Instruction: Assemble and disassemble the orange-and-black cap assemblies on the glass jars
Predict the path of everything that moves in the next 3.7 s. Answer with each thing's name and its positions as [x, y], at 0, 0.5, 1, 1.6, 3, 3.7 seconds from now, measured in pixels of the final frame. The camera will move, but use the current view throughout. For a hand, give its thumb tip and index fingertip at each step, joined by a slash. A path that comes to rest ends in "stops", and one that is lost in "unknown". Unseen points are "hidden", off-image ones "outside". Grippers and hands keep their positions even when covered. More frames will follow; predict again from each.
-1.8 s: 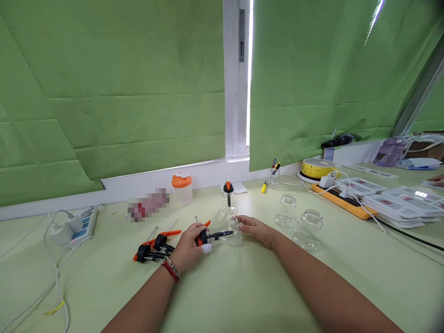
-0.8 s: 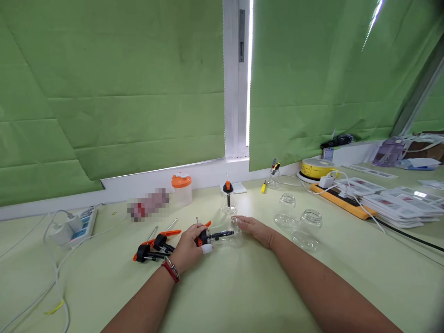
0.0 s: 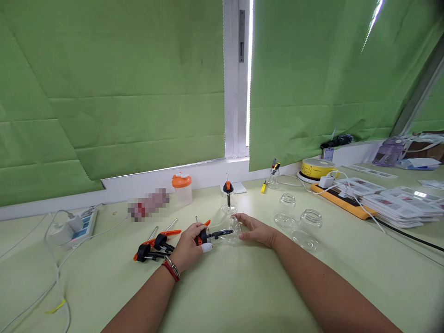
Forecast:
right hand: [241, 237]/[231, 217] [239, 219]/[229, 226] [239, 236]/[230, 218] [240, 231]/[231, 215] [240, 223]/[230, 224] [238, 233]/[230, 217]

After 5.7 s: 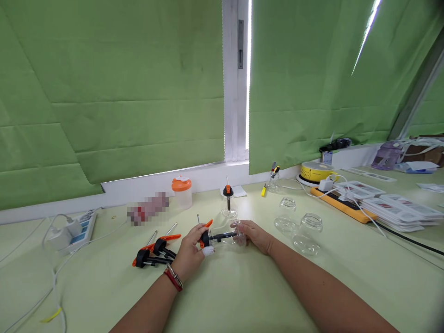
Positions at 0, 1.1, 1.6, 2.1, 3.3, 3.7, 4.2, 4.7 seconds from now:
right hand: [237, 224]/[229, 226] [238, 228]/[231, 215] [237, 229]/[230, 217] [238, 223]/[229, 221] [237, 234]/[231, 214] [236, 228]/[229, 218] [235, 226]/[229, 222] [233, 248]/[223, 220]

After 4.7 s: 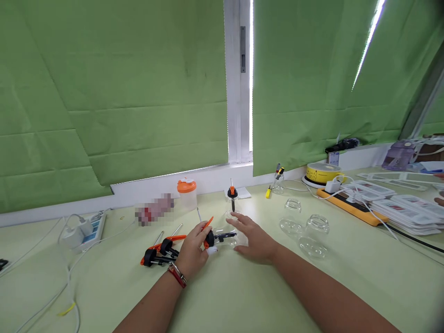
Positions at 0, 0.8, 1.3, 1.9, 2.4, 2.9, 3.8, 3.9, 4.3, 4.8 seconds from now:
orange-and-black cap assembly: [212, 237] [251, 197] stops
clear glass jar: [231, 236] [251, 213] [251, 209] stops
orange-and-black cap assembly: [169, 246] [184, 250] [202, 252] [205, 245] [204, 243] [208, 241] [198, 233] [198, 234] [199, 235] [205, 236]
clear glass jar: [291, 217] [291, 217] [291, 217] [291, 217] [263, 215] [237, 230] [243, 224] [242, 227] [242, 230] [238, 234]
left hand: [211, 245]/[215, 227] [191, 240]/[186, 233] [208, 239]/[202, 248] [208, 234]/[204, 246] [209, 243]/[204, 239] [215, 247]/[212, 231] [202, 242]/[200, 230] [203, 242]/[201, 230] [204, 242]/[202, 231] [209, 245]/[209, 232]
right hand: [238, 249]/[228, 221] [247, 221]/[255, 207] [254, 216]/[257, 205] [279, 207]/[286, 192] [256, 217]/[265, 200] [237, 248]/[238, 223] [257, 235]/[249, 214] [257, 233]/[249, 215] [255, 230]/[249, 215] [250, 235]/[243, 220]

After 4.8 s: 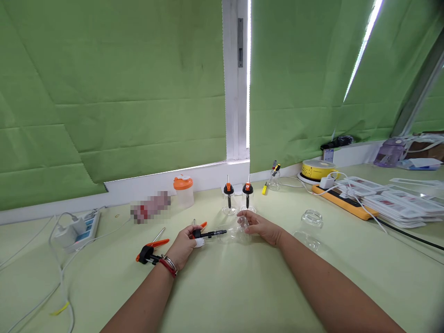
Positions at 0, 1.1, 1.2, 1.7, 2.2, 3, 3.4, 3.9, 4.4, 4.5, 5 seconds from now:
left hand: [206, 242]/[205, 229] [212, 247]/[211, 231] [211, 247]/[211, 231] [212, 245]/[212, 230] [214, 245]/[213, 230] [213, 244]/[213, 231] [214, 245]/[214, 230] [214, 244]/[213, 228] [216, 246]/[214, 231] stops
right hand: [246, 231]/[239, 216] [239, 235]/[233, 220] [239, 236]/[233, 220] [239, 235]/[232, 220] [239, 235]/[232, 219] [237, 227]/[232, 223] [238, 217]/[232, 227] [239, 216]/[234, 229] [240, 217]/[231, 224] [240, 219]/[232, 219] [240, 231]/[231, 223]

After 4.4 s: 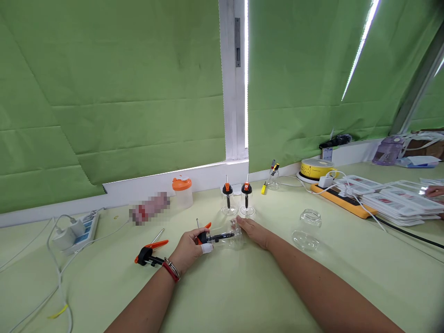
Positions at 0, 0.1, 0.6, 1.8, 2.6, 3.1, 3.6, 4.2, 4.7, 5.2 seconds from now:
right hand: [239, 217]/[230, 224] [239, 220]/[231, 219] [239, 232]/[230, 223] [237, 220]/[228, 223] [236, 220]/[228, 223] [238, 233]/[229, 215] [237, 220]/[229, 221] [237, 219]/[230, 221] [238, 232]/[231, 219] [237, 222]/[230, 224]

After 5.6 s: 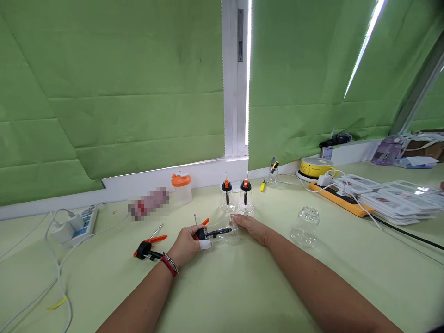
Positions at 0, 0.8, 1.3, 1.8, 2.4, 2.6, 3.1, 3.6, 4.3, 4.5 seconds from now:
right hand: [236, 217]/[228, 219] [234, 222]/[227, 221] [235, 216]/[228, 220] [235, 233]/[228, 215] [235, 220]/[229, 215] [236, 234]/[229, 212] [234, 218]/[228, 216] [234, 233]/[227, 215] [233, 219]/[228, 221] [232, 220]/[227, 219]

